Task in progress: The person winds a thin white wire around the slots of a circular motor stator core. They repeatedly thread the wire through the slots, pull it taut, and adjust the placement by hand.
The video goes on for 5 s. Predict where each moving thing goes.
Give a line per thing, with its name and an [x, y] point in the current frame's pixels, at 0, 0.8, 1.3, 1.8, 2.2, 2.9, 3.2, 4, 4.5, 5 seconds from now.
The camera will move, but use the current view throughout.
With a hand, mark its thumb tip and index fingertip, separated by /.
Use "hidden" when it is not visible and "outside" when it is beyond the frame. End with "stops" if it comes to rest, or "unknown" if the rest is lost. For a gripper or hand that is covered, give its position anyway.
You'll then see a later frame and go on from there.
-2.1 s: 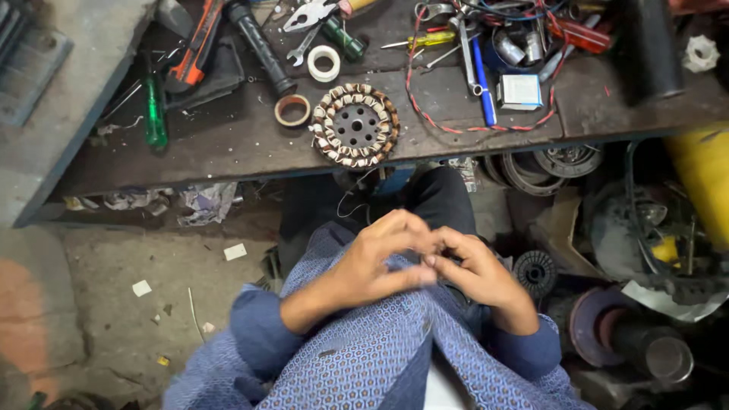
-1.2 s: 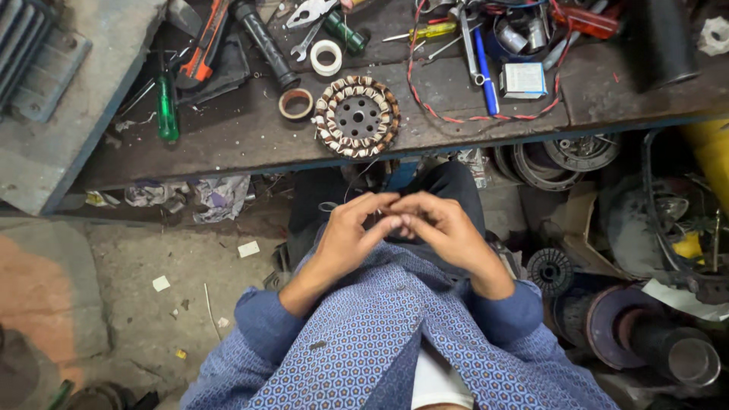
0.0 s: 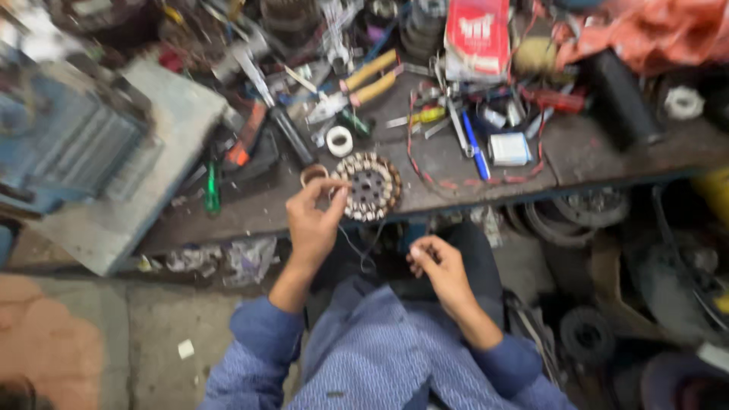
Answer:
thin white wire: [364, 257] [371, 259] [377, 269] [378, 265] [372, 262] [373, 260] [399, 220] [404, 239] [500, 255] [534, 280]
left hand: [343, 192]/[344, 187] [367, 194]/[365, 188] [379, 206]/[376, 201] [373, 205]/[369, 201] [373, 207]/[369, 203] [378, 230]/[378, 214] [337, 248]/[338, 197] [328, 279]/[336, 186] [347, 221]/[344, 185] [396, 266]/[387, 224]
right hand: [414, 250]/[410, 250] [404, 248]/[401, 247] [393, 228]/[386, 230] [389, 232]/[387, 235] [393, 225]/[393, 229] [423, 238]/[423, 243] [538, 272]/[536, 270] [405, 243]/[394, 243] [610, 291]/[598, 308] [685, 330]/[678, 349]

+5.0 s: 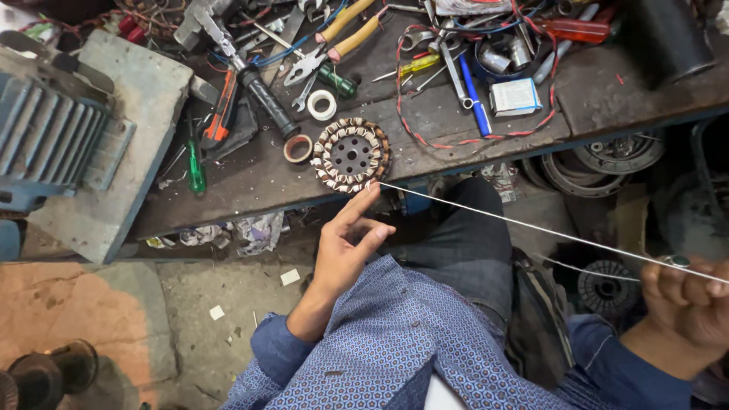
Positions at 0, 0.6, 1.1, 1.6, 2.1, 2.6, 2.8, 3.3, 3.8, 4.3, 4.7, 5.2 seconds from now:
thin white wire: [547, 231] [555, 218] [503, 232] [440, 229] [461, 227] [472, 223] [470, 224] [454, 230] [440, 236] [416, 206] [415, 228] [425, 201]
left hand: [385, 231]/[374, 187] [397, 322]/[412, 288] [381, 198]/[377, 183] [362, 174]/[356, 169] [417, 281]/[403, 285] [388, 183]/[382, 166] [384, 181]/[379, 174] [374, 190]/[370, 174] [379, 192]/[381, 180] [379, 196]/[375, 183] [385, 190]/[383, 180] [399, 200]/[392, 185]
right hand: [721, 277]/[710, 298] outside [603, 205]/[597, 212] [480, 250]/[492, 234] [401, 234]/[406, 207] [405, 215]/[411, 196] [398, 217]/[403, 199] [422, 217]/[418, 217] [413, 228]/[415, 233] [419, 213]/[413, 220] [419, 196]/[427, 217] [448, 208]/[440, 216]

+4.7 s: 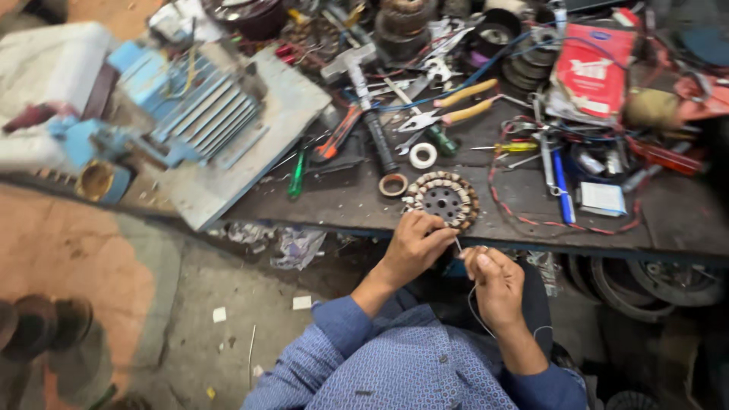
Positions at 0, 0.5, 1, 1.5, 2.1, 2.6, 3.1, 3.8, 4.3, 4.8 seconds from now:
thin white wire: [469, 285] [485, 263] [505, 332] [441, 265] [455, 273] [435, 275] [400, 267] [429, 246] [405, 258] [406, 260]
left hand: [451, 243]/[454, 233] [463, 255]/[463, 239] [490, 323]/[494, 277] [382, 241]/[376, 246] [414, 255]/[401, 270] [353, 243]/[348, 250] [454, 297]/[458, 295] [436, 273]/[431, 269] [421, 215]/[422, 209] [417, 214]/[422, 207]
right hand: [482, 256]/[483, 278] [504, 276]/[493, 282] [503, 294]/[497, 306] [592, 304]/[587, 309] [525, 301]/[523, 305] [612, 314]/[611, 308] [455, 294]/[451, 284] [463, 280]/[459, 276] [465, 286]/[461, 284] [465, 290]/[461, 288]

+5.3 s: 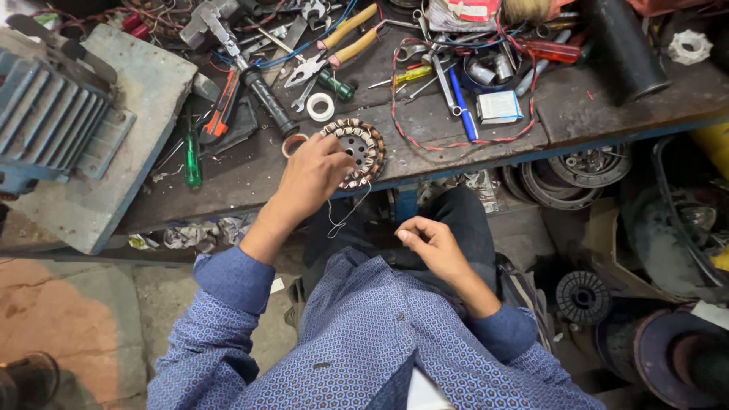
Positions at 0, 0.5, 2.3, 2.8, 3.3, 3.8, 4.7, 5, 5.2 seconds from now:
thin white wire: [339, 223] [333, 222] hidden [388, 190] [377, 193] [366, 196] [388, 204] [386, 203] [375, 191]
left hand: [350, 172]/[351, 165] [350, 179]/[353, 173] [366, 186]/[362, 175] [351, 185]/[351, 172] [344, 187]/[325, 167] [330, 186]/[316, 173] [323, 186]/[317, 187] [299, 174]/[307, 172] [279, 151]/[286, 114]
right hand: [401, 234]/[399, 235] [374, 187]/[372, 184] unknown

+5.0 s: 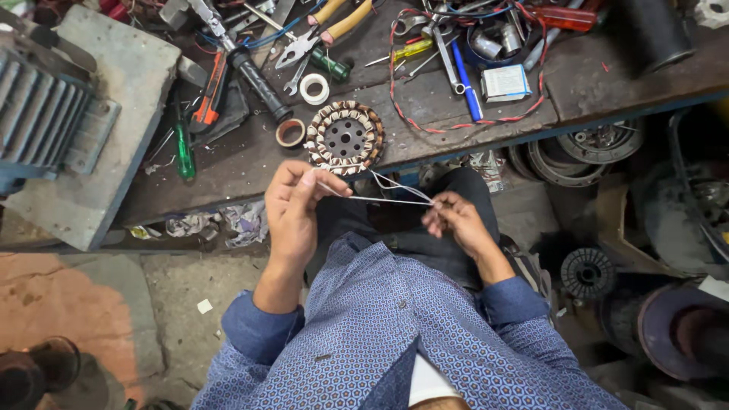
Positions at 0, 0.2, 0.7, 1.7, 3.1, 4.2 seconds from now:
thin white wire: [396, 196] [385, 185] [437, 196] [468, 198] [422, 178] [436, 196]
left hand: [307, 174]/[315, 171] [286, 156]/[290, 115] [312, 144]/[312, 107] [315, 163]/[311, 151] [388, 177]/[398, 162] [105, 269]/[56, 276]
right hand: [437, 203]/[432, 204] [445, 210]/[442, 211] [583, 246]/[593, 257] [533, 223]/[518, 230] [434, 170]/[434, 191] [470, 192]/[463, 198]

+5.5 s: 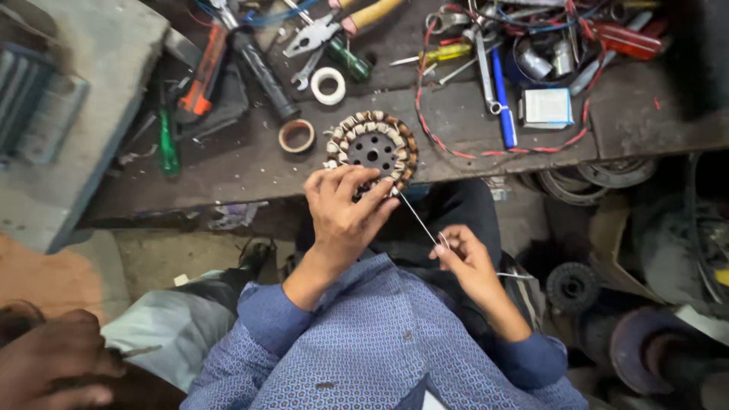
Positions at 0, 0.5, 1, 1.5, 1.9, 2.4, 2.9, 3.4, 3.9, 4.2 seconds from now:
thin white wire: [431, 235] [414, 249] [402, 257] [416, 239] [413, 231] [430, 216] [505, 219] [449, 240] [350, 178] [419, 265]
left hand: [391, 202]/[388, 181] [382, 178]/[380, 169] [388, 179]/[391, 166] [386, 176]/[384, 168] [384, 175]/[388, 159] [419, 234]/[414, 212] [430, 272]/[434, 234] [402, 234]/[402, 229] [205, 142]/[211, 152] [397, 245]/[381, 203]
right hand: [439, 248]/[438, 241] [421, 267]/[414, 269] [400, 271]/[396, 267] [419, 254]/[415, 256] [419, 250]/[413, 247] [428, 236]/[420, 223] [530, 286]/[515, 287] [513, 270]/[509, 272] [606, 255]/[605, 259] [518, 247]/[518, 242]

